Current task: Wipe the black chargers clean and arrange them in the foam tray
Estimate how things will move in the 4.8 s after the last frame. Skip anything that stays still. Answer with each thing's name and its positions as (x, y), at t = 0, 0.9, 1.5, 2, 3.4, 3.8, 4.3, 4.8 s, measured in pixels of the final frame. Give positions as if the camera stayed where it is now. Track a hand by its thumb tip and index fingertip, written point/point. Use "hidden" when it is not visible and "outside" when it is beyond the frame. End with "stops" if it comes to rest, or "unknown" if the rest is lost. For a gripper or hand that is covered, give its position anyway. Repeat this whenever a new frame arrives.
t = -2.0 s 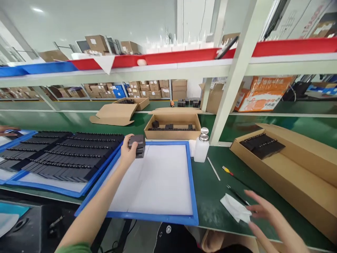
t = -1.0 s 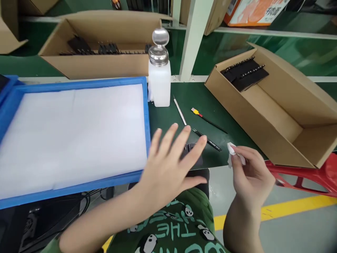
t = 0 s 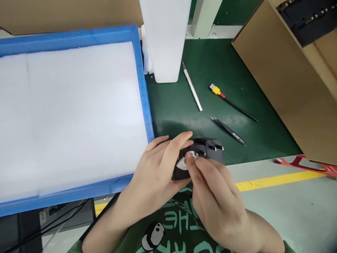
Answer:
bunch of three black chargers: (200, 155) (198, 159) (197, 158) (197, 158) (198, 161) (198, 155) (192, 156) (197, 153)
white wiping cloth: (185, 162) (182, 168) (180, 172) (185, 176) hidden (224, 147) (175, 153) (236, 93)
left hand: (188, 165)/(191, 135) (187, 171)/(184, 130) (180, 165)/(179, 132) (176, 166)/(180, 133) (193, 188)/(202, 179) (212, 184)/(224, 172) (212, 173)/(223, 169) (215, 175)/(220, 168)

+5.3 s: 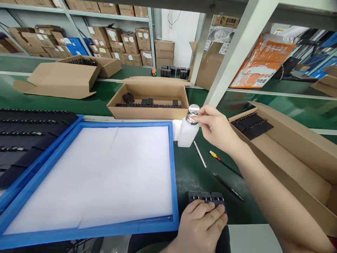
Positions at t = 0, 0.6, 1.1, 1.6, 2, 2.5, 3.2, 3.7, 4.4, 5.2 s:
bunch of three black chargers: (206, 200) (207, 204) (208, 205) (207, 199) (206, 198) (208, 201) (209, 204) (206, 204) (207, 204) (211, 205)
white wiping cloth: (194, 118) (193, 116) (221, 162) (207, 193) (199, 210) (203, 211) (209, 213) (207, 207) (217, 210) (231, 212)
left hand: (224, 219)/(228, 216) (203, 232)/(193, 182) (195, 217)/(194, 180) (188, 211)/(193, 180) (187, 209)/(193, 181) (190, 212)/(196, 190) (198, 208)/(204, 193) (201, 210)/(203, 195) (202, 210)/(204, 195) (208, 214)/(207, 185)
right hand: (200, 119)/(191, 124) (202, 118)/(194, 125) (228, 167)/(211, 158) unknown

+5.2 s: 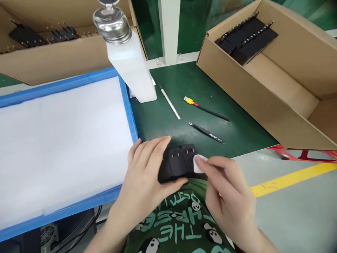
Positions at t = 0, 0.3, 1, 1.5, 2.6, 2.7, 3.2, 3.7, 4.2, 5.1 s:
bunch of three black chargers: (178, 162) (180, 161) (180, 161) (173, 162) (172, 163) (172, 164) (184, 161) (183, 158) (185, 163) (185, 164)
white wiping cloth: (200, 164) (185, 169) (185, 171) (169, 170) (152, 197) (160, 195) (197, 186) (272, 201) (192, 150) (217, 140)
left hand: (178, 169)/(173, 142) (180, 163)/(183, 147) (182, 163)/(183, 149) (167, 169)/(164, 138) (163, 172)/(149, 136) (173, 178)/(159, 138) (186, 164)/(184, 147) (193, 169)/(183, 148) (193, 174)/(182, 154) (194, 167)/(184, 152)
right hand: (206, 176)/(191, 163) (192, 180)/(177, 171) (195, 185)/(181, 168) (178, 179)/(166, 164) (165, 204)/(152, 185) unknown

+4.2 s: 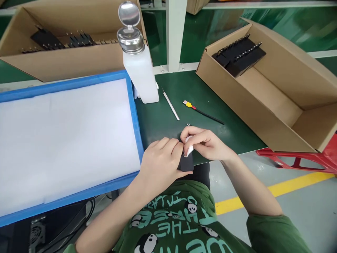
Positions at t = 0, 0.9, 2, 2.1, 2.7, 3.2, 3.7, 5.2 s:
bunch of three black chargers: (182, 159) (182, 160) (180, 157) (181, 157) (148, 174) (160, 181) (159, 169) (269, 134)
white wiping cloth: (189, 146) (210, 137) (192, 174) (193, 171) (194, 151) (163, 217) (177, 133) hidden
left hand: (189, 170)/(180, 151) (190, 163)/(182, 148) (184, 159)/(179, 146) (185, 159)/(179, 147) (108, 172)/(151, 146) (128, 145)/(163, 155) (128, 137)/(162, 149) (284, 164)/(288, 119)
right hand: (188, 142)/(186, 157) (207, 135)/(198, 134) (198, 174)/(186, 173) (198, 173)/(187, 172) (199, 152)/(195, 135) (179, 222)/(155, 229) (185, 141)/(158, 140) (233, 167)/(249, 124)

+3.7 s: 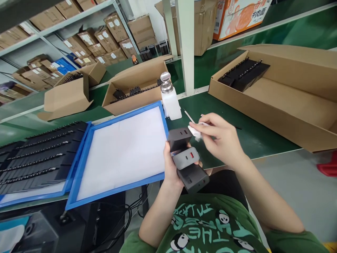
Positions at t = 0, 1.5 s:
bunch of three black chargers: (187, 160) (259, 124)
left hand: (168, 138)/(189, 146) (271, 141)/(262, 112)
right hand: (202, 134)/(186, 135) (239, 150)/(251, 122)

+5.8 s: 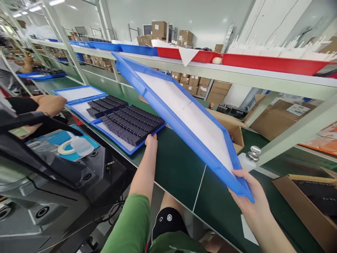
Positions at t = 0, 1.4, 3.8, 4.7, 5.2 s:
white wiping cloth: (249, 231) (249, 231) (249, 231) (249, 231) (260, 226)
empty blue tray with white foam: (187, 116) (228, 124) (138, 127) stops
blue foam tray full of black chargers: (129, 126) hidden (178, 162) (192, 161) (192, 157)
right hand: (231, 170)/(234, 163) (294, 191)/(284, 177) (214, 217)/(210, 199) (218, 199)/(222, 180) (266, 226)/(263, 227)

